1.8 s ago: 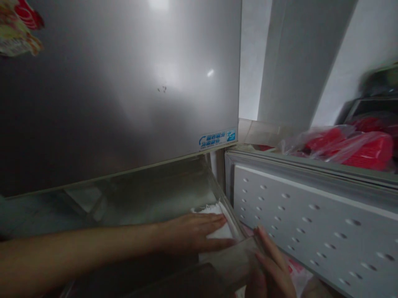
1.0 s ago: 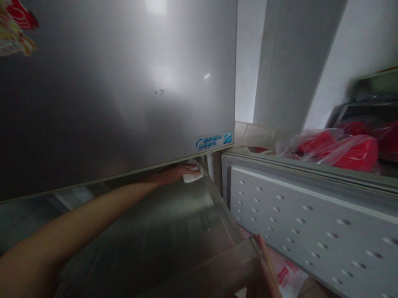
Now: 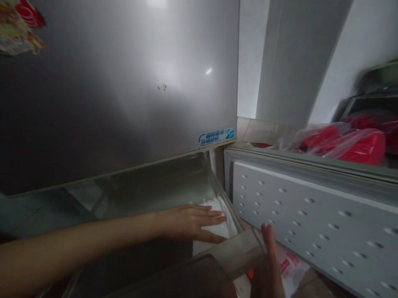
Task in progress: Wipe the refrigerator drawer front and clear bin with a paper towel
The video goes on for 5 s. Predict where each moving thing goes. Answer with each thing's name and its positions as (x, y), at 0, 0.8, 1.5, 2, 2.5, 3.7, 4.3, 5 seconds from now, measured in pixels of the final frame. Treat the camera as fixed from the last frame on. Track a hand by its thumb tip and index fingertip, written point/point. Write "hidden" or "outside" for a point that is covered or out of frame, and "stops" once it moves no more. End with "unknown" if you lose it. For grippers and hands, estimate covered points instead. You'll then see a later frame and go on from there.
white paper towel: (211, 225) (196, 167) (214, 225) (196, 173) hidden (199, 180) (197, 175) (213, 224)
left hand: (206, 237)/(222, 244) (199, 171)/(203, 171) (210, 247)/(221, 248) (192, 175)/(203, 174) unknown
right hand: (224, 259)/(266, 230) (218, 249)/(251, 237) (229, 247)/(254, 236) (220, 249)/(249, 243) (223, 267)/(247, 243) (215, 263)/(247, 241) (213, 259)/(244, 237) (220, 264)/(243, 242)

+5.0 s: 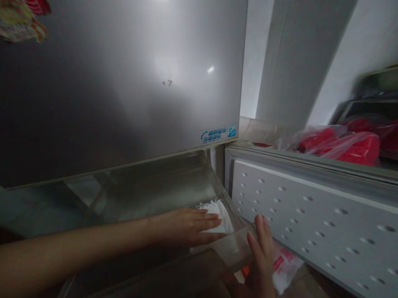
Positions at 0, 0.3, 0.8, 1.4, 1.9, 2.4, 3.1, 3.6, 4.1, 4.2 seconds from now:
white paper towel: (213, 221) (201, 226) (196, 223) (189, 168) (192, 167) (193, 173) (194, 227) (187, 168) (191, 176) (192, 184)
left hand: (206, 242)/(221, 237) (193, 239)/(211, 238) (191, 230)/(208, 235) (184, 171)/(195, 171) (186, 168)/(192, 161) (184, 181)/(196, 175) (184, 241)/(205, 244) (183, 171)/(194, 170) (188, 186)/(197, 178) (184, 192)/(200, 187)
right hand: (220, 259)/(244, 237) (222, 262)/(245, 237) (228, 243)/(247, 238) (209, 252)/(245, 236) (221, 261)/(240, 236) (213, 257)/(240, 232) (219, 250)/(239, 233) (222, 246)/(241, 235) (219, 262)/(237, 232) (219, 262)/(237, 233)

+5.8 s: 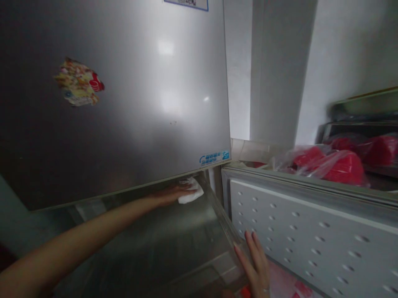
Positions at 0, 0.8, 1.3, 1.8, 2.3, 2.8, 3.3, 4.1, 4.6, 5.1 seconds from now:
white paper towel: (190, 190) (194, 248) (189, 194) (189, 193) (197, 250) (193, 214) (191, 190) (195, 243) (192, 212) (190, 192)
left hand: (185, 200)/(195, 192) (185, 260)/(205, 263) (185, 205)/(195, 199) (185, 199)/(196, 194) (188, 266)/(208, 268) unknown
right hand: (214, 283)/(234, 248) (216, 280)/(236, 251) (222, 271)/(236, 250) (217, 272)/(238, 248) (219, 285)/(236, 254) unknown

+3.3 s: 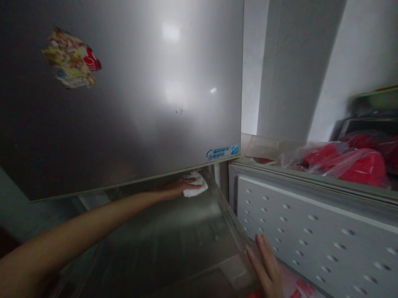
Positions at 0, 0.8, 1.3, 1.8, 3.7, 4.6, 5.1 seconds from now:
white paper towel: (195, 185) (200, 239) (196, 208) (194, 186) (198, 222) (191, 184) hidden
left hand: (198, 224)/(202, 214) (191, 242)/(206, 252) unknown

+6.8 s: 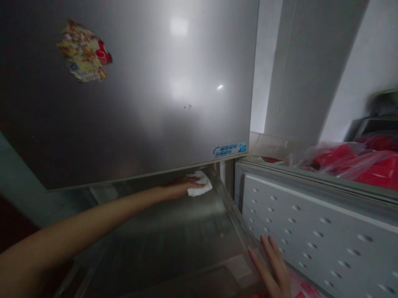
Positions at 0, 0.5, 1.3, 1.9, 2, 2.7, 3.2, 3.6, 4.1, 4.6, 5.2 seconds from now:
white paper towel: (199, 184) (198, 246) (186, 247) (177, 253) (177, 253) (183, 181) (185, 208) (185, 249) (185, 198) (186, 187) (184, 250)
left hand: (200, 190)/(205, 185) (190, 255)/(208, 259) (183, 254)/(197, 251) (171, 262)/(191, 269) (171, 261)/(191, 268) (174, 179)/(190, 183) (172, 209)/(194, 212) (176, 261)/(199, 267) (176, 198)/(191, 205) (180, 189)/(192, 185) (175, 263)/(195, 272)
right hand: (233, 281)/(251, 253) (236, 285)/(242, 257) (237, 281)/(242, 256) (238, 281)/(250, 257) (238, 281)/(250, 256) (237, 282)/(248, 257) (236, 284)/(247, 256) (239, 286)/(250, 257) (238, 286)/(248, 259) (238, 287)/(243, 257) (238, 284)/(248, 257)

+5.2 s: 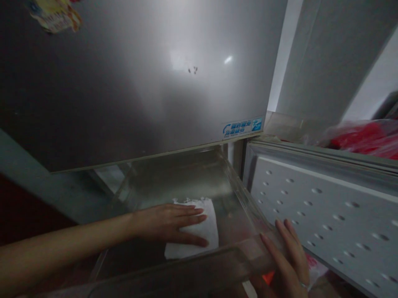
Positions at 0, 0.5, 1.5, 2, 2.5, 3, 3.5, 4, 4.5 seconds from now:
white paper towel: (192, 228) (191, 169) (190, 224) (191, 169) (189, 191) (187, 223) (189, 163) (188, 180) (191, 219)
left hand: (184, 238)/(203, 246) (186, 172)/(198, 173) (183, 227)/(203, 234) (188, 172)/(199, 169) unknown
right hand: (248, 261)/(261, 238) (247, 264)/(254, 241) (249, 261)/(262, 239) (248, 258)/(257, 239) (250, 259)/(256, 237) (246, 257)/(255, 240) (242, 258)/(252, 235) (248, 259)/(253, 237) (250, 265)/(259, 240)

